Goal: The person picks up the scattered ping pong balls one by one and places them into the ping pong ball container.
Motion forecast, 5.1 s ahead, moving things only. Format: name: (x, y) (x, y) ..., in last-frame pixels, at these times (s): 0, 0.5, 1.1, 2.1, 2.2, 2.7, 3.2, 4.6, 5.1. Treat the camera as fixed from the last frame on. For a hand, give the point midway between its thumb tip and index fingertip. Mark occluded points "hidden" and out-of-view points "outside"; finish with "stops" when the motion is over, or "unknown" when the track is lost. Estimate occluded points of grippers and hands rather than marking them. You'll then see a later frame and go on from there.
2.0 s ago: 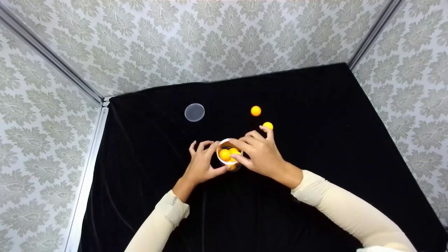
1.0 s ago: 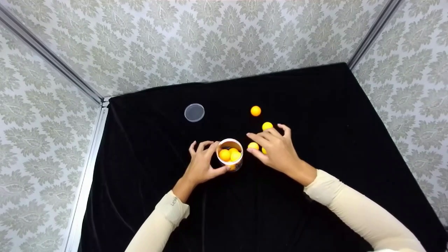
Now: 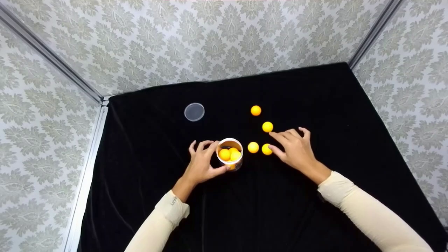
orange ping pong ball: (267, 149) (267, 149) (267, 149) (267, 149) (267, 149) (267, 149) (265, 147) (237, 147) (231, 148)
right hand: (266, 138) (263, 144) (261, 146) (259, 147) (259, 148) (260, 148) (257, 145) (230, 146) (224, 147)

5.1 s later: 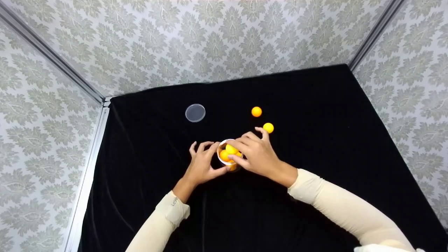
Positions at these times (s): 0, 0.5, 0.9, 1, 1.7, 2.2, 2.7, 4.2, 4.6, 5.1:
orange ping pong ball: (232, 148) (227, 154) (228, 158) stops
right hand: (225, 148) (225, 146) (227, 145) (227, 145) (238, 135) (244, 134) (245, 140) (246, 146) stops

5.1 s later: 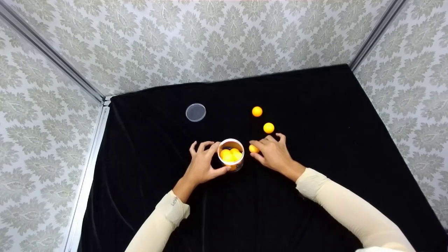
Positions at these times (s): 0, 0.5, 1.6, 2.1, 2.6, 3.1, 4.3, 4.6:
orange ping pong ball: (254, 148) (252, 146) (237, 141) (233, 143) (232, 148) stops
right hand: (247, 146) (245, 144) (230, 139) (227, 141) (230, 139) (231, 139) (244, 131) (249, 128)

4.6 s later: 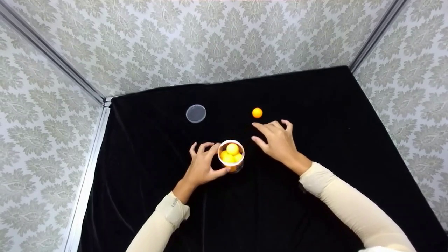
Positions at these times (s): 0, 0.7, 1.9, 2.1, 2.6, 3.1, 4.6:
orange ping pong ball: (269, 129) (269, 129) (270, 126) (270, 126) (271, 128) (261, 129) (230, 147)
right hand: (249, 130) (259, 127) (264, 125) (264, 125) (264, 126) (254, 127) (224, 145)

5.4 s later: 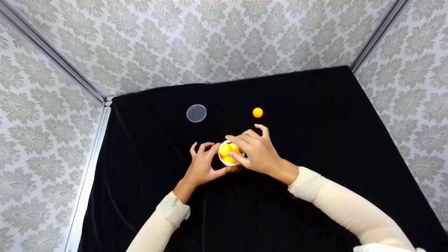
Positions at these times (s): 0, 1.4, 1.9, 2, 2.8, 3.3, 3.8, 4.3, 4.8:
orange ping pong ball: (258, 113) (258, 113) (258, 113) (258, 113) (258, 113) (257, 112) (257, 113) (257, 114) (250, 120)
right hand: (225, 143) (234, 126) (242, 115) (243, 112) (252, 104) (252, 109) (251, 112) (251, 113) (244, 119)

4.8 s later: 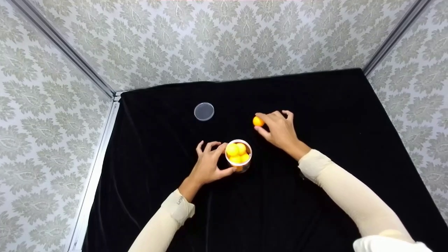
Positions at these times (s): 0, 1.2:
orange ping pong ball: (258, 121) (247, 145)
right hand: (252, 119) (240, 144)

